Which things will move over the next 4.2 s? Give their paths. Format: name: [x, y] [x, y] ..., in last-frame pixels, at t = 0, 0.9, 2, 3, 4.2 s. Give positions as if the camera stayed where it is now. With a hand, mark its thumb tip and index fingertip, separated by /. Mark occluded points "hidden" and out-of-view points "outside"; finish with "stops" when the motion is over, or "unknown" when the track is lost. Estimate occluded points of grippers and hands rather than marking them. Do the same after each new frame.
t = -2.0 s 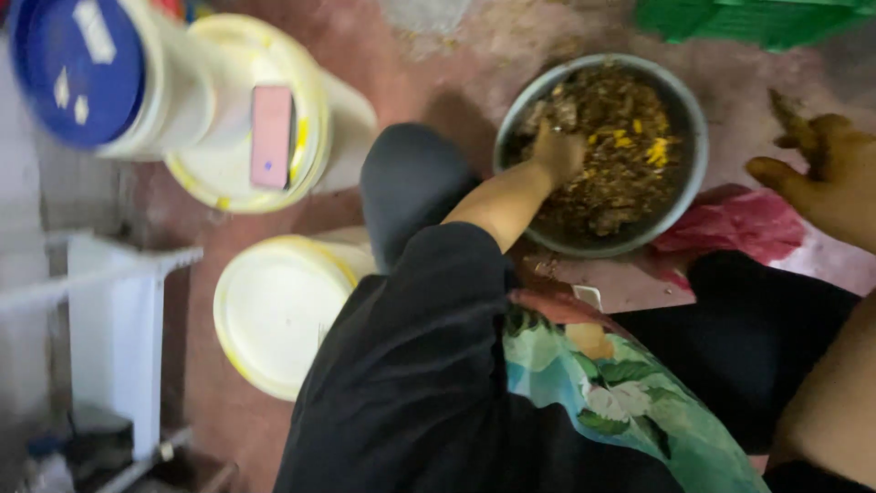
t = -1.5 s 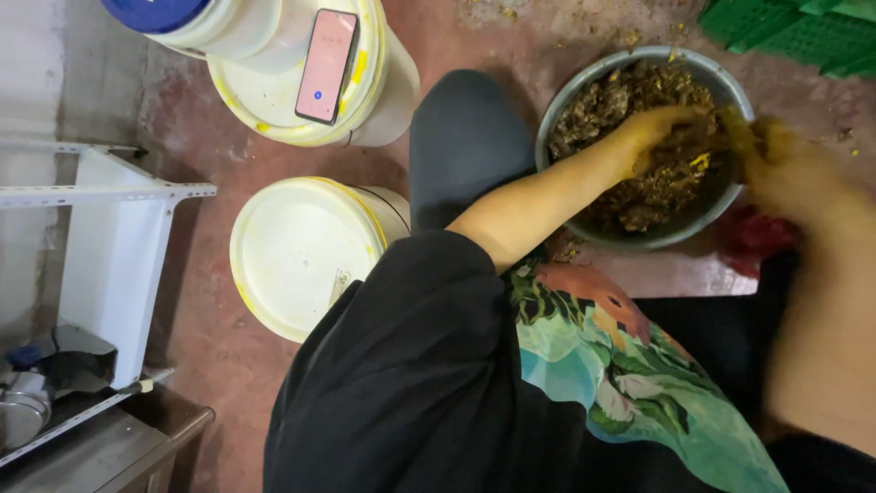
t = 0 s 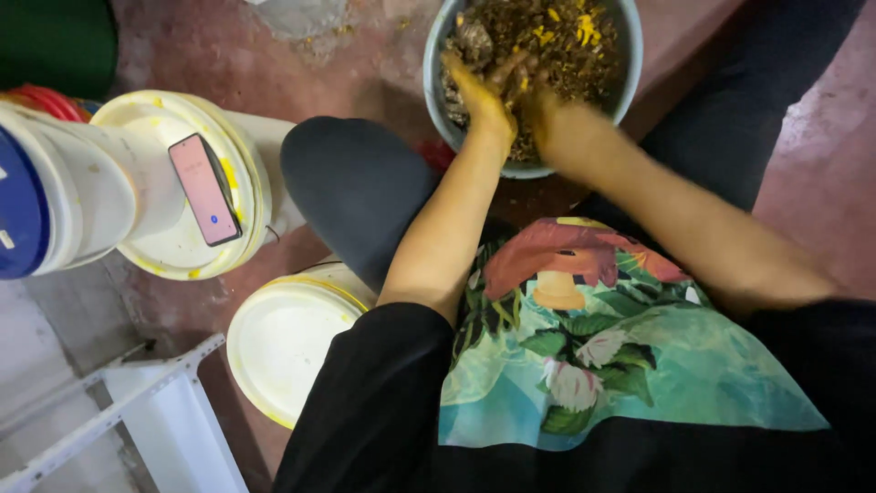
turmeric root piece: [512, 88] [520, 94] [521, 90] [526, 70] [532, 72]
left hand: [445, 60]/[523, 49] [466, 52]/[463, 28] [470, 40]/[474, 17] [520, 29]/[539, 30] [461, 23]/[540, 20]
right hand: [537, 125]/[542, 106] [553, 136]/[553, 115] [549, 121]/[556, 108] [552, 99]/[561, 64] [553, 105]/[560, 96]

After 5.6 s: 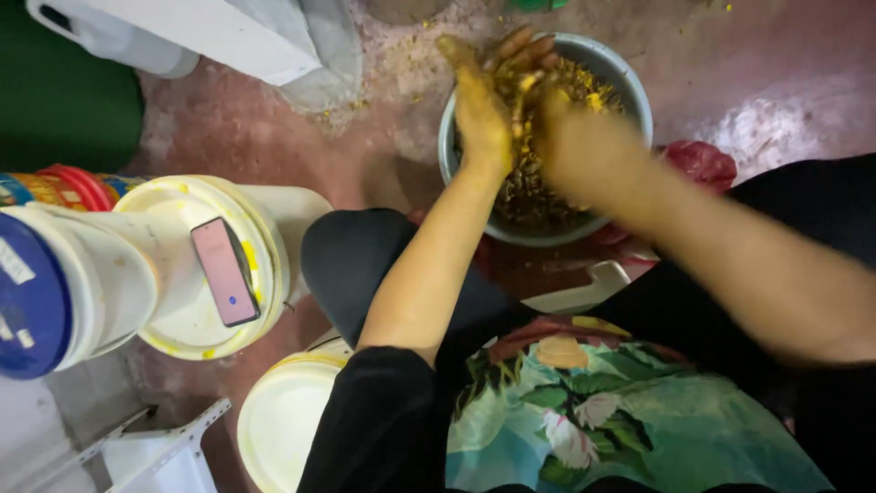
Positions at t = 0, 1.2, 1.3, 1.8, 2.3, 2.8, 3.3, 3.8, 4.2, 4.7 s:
small knife with wooden handle: [543, 110] [557, 105] [532, 146] [604, 105] [610, 59] [585, 64] [553, 92] [562, 83] [542, 116] [555, 98]
turmeric root piece: [521, 96] [528, 86] [527, 95] [556, 66] [552, 94] [525, 81] [523, 80] [531, 87] [526, 79] [525, 81]
left hand: [439, 44]/[531, 31] [433, 42]/[534, 31] [432, 40]/[538, 30] [491, 62]/outside [553, 46]/[553, 13] [497, 27]/[544, 13] [520, 34]/[536, 15] [541, 39]/[561, 18] [523, 44]/[571, 17] [532, 24]/[568, 6]
right hand: [543, 120]/[553, 83] [554, 131]/[560, 89] [533, 158]/[554, 146] [558, 69]/[597, 38] [577, 58]/[599, 40] [574, 74]/[599, 71] [556, 108]/[577, 98] [560, 107]/[579, 74] [546, 126]/[565, 114] [561, 108]/[578, 89]

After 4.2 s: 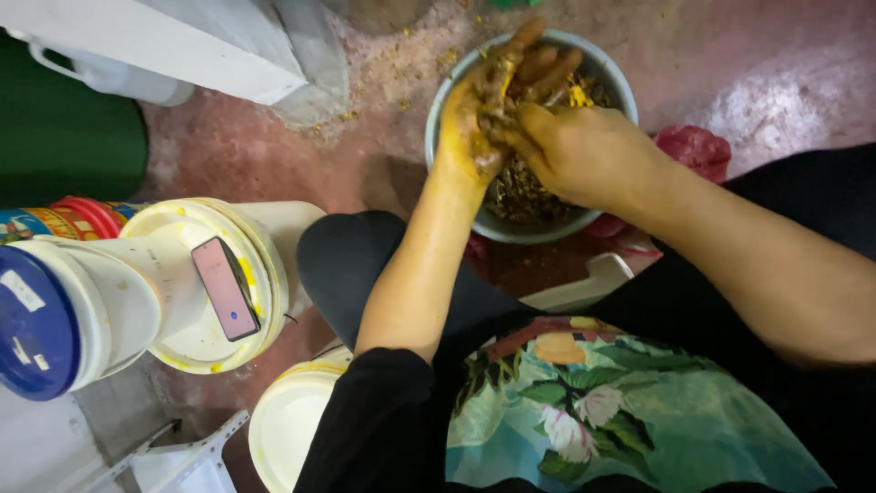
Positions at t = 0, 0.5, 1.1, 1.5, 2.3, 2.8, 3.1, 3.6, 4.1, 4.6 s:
small knife with wooden handle: [513, 123] [523, 105] [532, 104] [567, 55] [542, 70] [533, 105] [533, 118] [531, 114] [562, 84] [553, 91]
turmeric root piece: [497, 88] [492, 91] [501, 101] [494, 87] [517, 94] [515, 101] [526, 99] [524, 93] [521, 80] hidden
left hand: [491, 54]/[534, 24] [492, 36]/[526, 15] [510, 50]/[550, 37] [486, 37]/[519, 28] [461, 43]/[571, 39] [464, 45]/[582, 67] [471, 42]/[582, 81] [462, 53]/[528, 50] [485, 67]/[552, 53] [518, 85]/[512, 115]
right hand: [516, 132]/[536, 119] [529, 114]/[545, 94] [535, 130]/[547, 109] [555, 80]/[575, 87] [540, 80]/[545, 95] [526, 121]/[557, 133] [525, 134]/[562, 137] [523, 130]/[551, 124] [549, 105]/[584, 95] [553, 113]/[570, 87]

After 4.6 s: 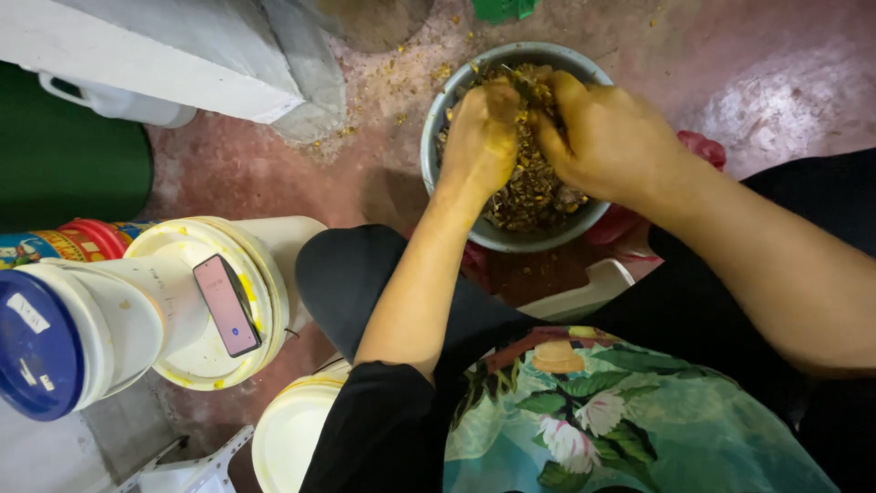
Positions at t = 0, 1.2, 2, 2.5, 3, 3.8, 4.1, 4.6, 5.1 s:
small knife with wooden handle: [539, 101] [564, 116] [548, 121] [549, 127] [552, 123] [569, 111] [533, 106] [510, 98] [492, 129]
turmeric root piece: hidden [519, 116] [517, 127] [523, 128] [512, 132] [515, 121] [489, 111] [470, 95] [464, 99]
left hand: [500, 99]/[499, 125] [501, 62]/[562, 71] [497, 79]/[498, 136] [520, 109]/[500, 130] [485, 122]/[526, 118] [509, 69]/[525, 47] [419, 51]/[504, 27] [394, 60]/[488, 35] [424, 70]/[477, 52]
right hand: [539, 123]/[557, 97] [558, 143]/[592, 127] [523, 153]/[562, 112] [527, 175]/[567, 128] [531, 165]/[576, 125] [534, 132]/[564, 83] [541, 123]/[564, 112] [509, 125]/[542, 116] [492, 143]/[520, 126]

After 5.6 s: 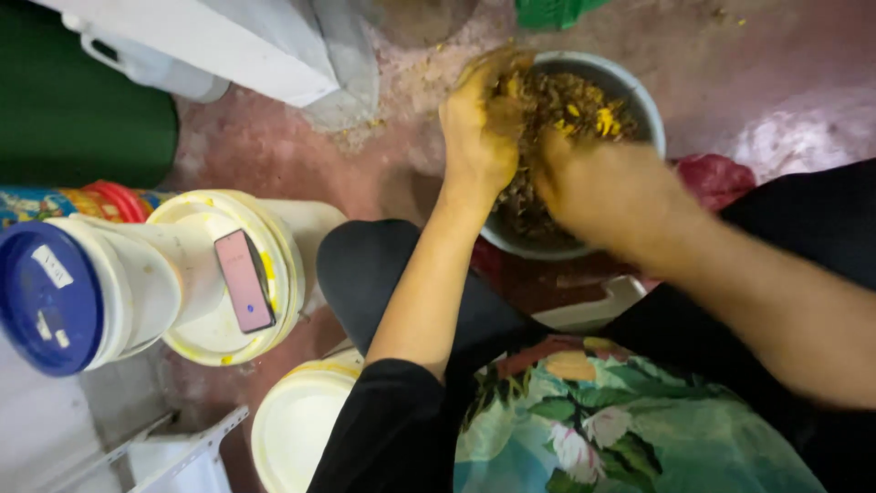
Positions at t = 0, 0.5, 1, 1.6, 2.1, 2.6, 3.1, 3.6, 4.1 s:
small knife with wooden handle: hidden hidden hidden [528, 124] [521, 123] [517, 137] [509, 155] [534, 109] [530, 123]
turmeric root piece: [512, 93] [525, 111] [494, 116] [507, 84] [500, 94] [491, 99] [488, 102] [498, 96] [509, 104]
left hand: [516, 94]/[526, 54] [585, 155]/[521, 40] [416, 84]/[487, 48] [412, 65]/[524, 47] [429, 56]/[516, 43] [402, 74]/[506, 47] [397, 80]/[502, 50] [454, 59]/[507, 40] [494, 63]/[533, 38]
right hand: [536, 158]/[565, 146] [563, 168]/[563, 154] [560, 117]/[587, 108] [531, 136]/[552, 104] [527, 145]/[552, 134] [523, 154]/[543, 136] [523, 172]/[540, 160] [547, 121]/[537, 66] [530, 137]/[521, 80]

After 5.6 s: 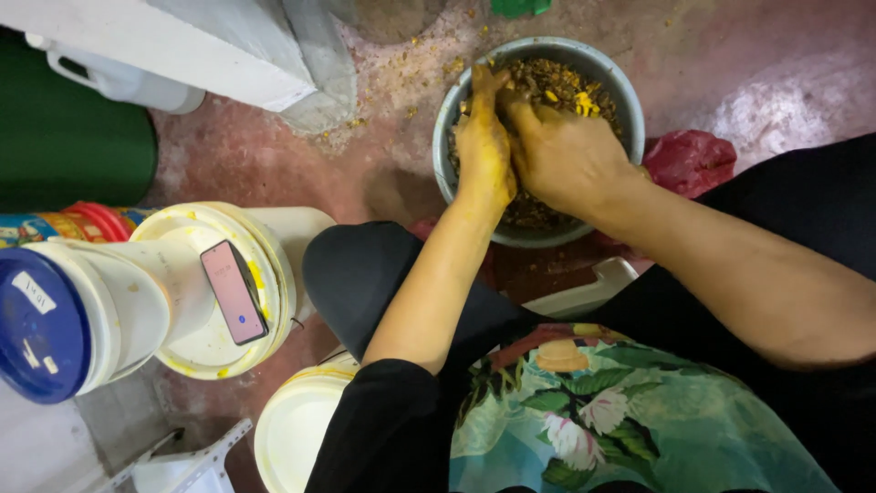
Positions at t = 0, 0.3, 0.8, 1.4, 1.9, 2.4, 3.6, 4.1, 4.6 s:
small knife with wooden handle: [512, 107] [536, 114] [586, 129] [536, 114] [579, 130] [610, 142] hidden hidden [619, 145]
turmeric root piece: hidden hidden [523, 73] [514, 106] [524, 120] hidden hidden hidden hidden
left hand: [480, 69]/[511, 74] [503, 74]/[530, 91] [521, 100]/[524, 102] [489, 100]/[496, 141] [509, 99]/[527, 100] [535, 111]/[539, 156] [570, 140]/[588, 146] [551, 115]/[582, 123] [556, 113]/[571, 98]
right hand: [511, 137]/[508, 90] [526, 136]/[534, 107] [550, 74]/[549, 89] [527, 137]/[516, 57] [543, 101]/[523, 65] [545, 77]/[540, 67] [574, 94]/[566, 85] unknown

